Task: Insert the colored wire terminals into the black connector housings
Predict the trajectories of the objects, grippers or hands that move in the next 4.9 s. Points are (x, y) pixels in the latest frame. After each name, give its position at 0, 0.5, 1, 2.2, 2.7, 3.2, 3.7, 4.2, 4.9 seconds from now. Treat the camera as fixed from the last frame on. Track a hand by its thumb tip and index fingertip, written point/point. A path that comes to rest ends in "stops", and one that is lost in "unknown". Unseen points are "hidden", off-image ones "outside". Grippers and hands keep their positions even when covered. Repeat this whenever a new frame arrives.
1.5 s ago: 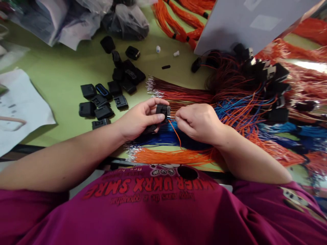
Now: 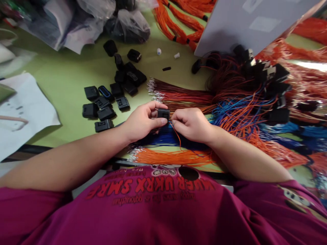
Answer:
black connector housing with orange wire: (163, 115) (164, 115) (163, 113) (163, 117) (177, 90) (172, 94) (172, 95) (172, 97) (171, 99)
blue wire with metal terminal: (188, 147) (188, 149) (189, 147) (186, 138) (193, 121) (192, 118) (188, 112) hidden hidden
brown wire with metal terminal: hidden hidden hidden (187, 99) (209, 73) (188, 98) (189, 99) (188, 101) (183, 101)
left hand: (169, 122)/(167, 110) (170, 123)/(168, 111) (170, 119)/(167, 108) (167, 123)/(168, 113) (177, 102)/(182, 91) (176, 98)/(178, 88) (176, 99)/(178, 88) (177, 103)/(178, 91) (176, 104)/(175, 93)
right hand: (175, 121)/(174, 126) (175, 120)/(174, 126) (174, 118)/(174, 123) (189, 99)/(187, 100) (203, 79)/(200, 76) (189, 98)/(182, 100) (191, 96)/(189, 105) (191, 100)/(192, 109) (185, 100)/(183, 105)

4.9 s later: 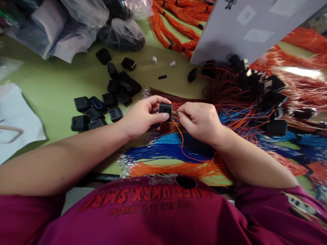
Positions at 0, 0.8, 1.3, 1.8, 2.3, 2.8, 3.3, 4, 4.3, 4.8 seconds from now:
left hand: (170, 117)/(170, 105) (171, 119)/(171, 106) (171, 122)/(172, 108) (173, 122)/(173, 108) (173, 120)/(174, 107) (172, 119)/(172, 107) (173, 122)/(173, 111) stops
right hand: (180, 113)/(178, 117) (178, 114)/(176, 119) (177, 117)/(177, 123) (177, 116)/(176, 121) (178, 115)/(177, 119) (178, 116)/(177, 119) (178, 118)/(176, 121) (177, 118)/(176, 123) (178, 117)/(176, 122) (178, 118)/(179, 124)

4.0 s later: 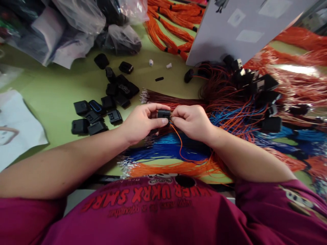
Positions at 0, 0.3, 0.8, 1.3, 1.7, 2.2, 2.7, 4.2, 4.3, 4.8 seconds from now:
reddish-brown wire with metal terminal: hidden hidden hidden hidden hidden hidden hidden (183, 94) (180, 105) (177, 113)
right hand: (174, 118)/(173, 123) (175, 117)/(174, 122) (175, 119)/(176, 124) (174, 116)/(173, 120) (175, 117)/(173, 122) (175, 117)/(174, 121) (174, 117)/(173, 122) (184, 100)/(176, 100) (183, 105)/(176, 105) (180, 114)/(178, 119)

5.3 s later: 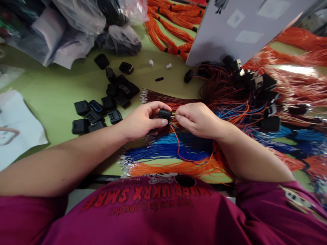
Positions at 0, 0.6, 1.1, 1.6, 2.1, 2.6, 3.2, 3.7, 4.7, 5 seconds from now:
right hand: (177, 117)/(182, 125) (175, 115)/(174, 119) (174, 114)/(172, 118) (175, 115)/(175, 120) (175, 117)/(176, 122) (175, 117)/(176, 121) (173, 117)/(176, 122) (174, 117)/(174, 120) (174, 116)/(174, 120) (173, 112)/(175, 117)

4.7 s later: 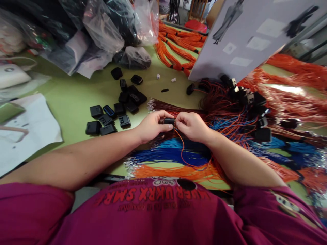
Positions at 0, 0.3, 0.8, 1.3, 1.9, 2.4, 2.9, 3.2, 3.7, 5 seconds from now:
dark red wire with metal terminal: hidden hidden (185, 109) (186, 106) (182, 120) (178, 122) (177, 122) (178, 123) (176, 123) (175, 122)
right hand: (178, 123)/(177, 127) (177, 120)/(179, 124) (186, 107)/(184, 111) (188, 109)/(183, 106) (185, 121)/(180, 123) (179, 123)/(179, 127) (178, 123)/(177, 127) (180, 123)/(177, 127) (176, 123)/(176, 126) (175, 123)/(175, 126)

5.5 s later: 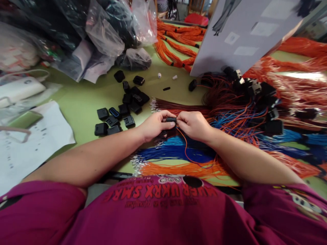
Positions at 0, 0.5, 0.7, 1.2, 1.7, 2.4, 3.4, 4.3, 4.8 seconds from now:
black connector housing with orange wire: (171, 121) (171, 121) (171, 121) (171, 121) (171, 121) (170, 121) (171, 121) (204, 100) (271, 84)
left hand: (178, 125)/(175, 120) (176, 124)/(175, 119) (176, 124)/(175, 119) (175, 124)/(174, 119) (176, 125)/(174, 120) (176, 125)/(175, 121) (175, 125)/(174, 120) (180, 138)/(183, 123) (171, 143)/(179, 139)
right hand: (178, 121)/(177, 124) (177, 119)/(177, 122) (179, 117)/(178, 120) (179, 118)/(178, 121) (179, 121)/(178, 124) (178, 120)/(178, 123) (179, 120)/(178, 123) (206, 112)/(207, 111) (259, 94)/(273, 89)

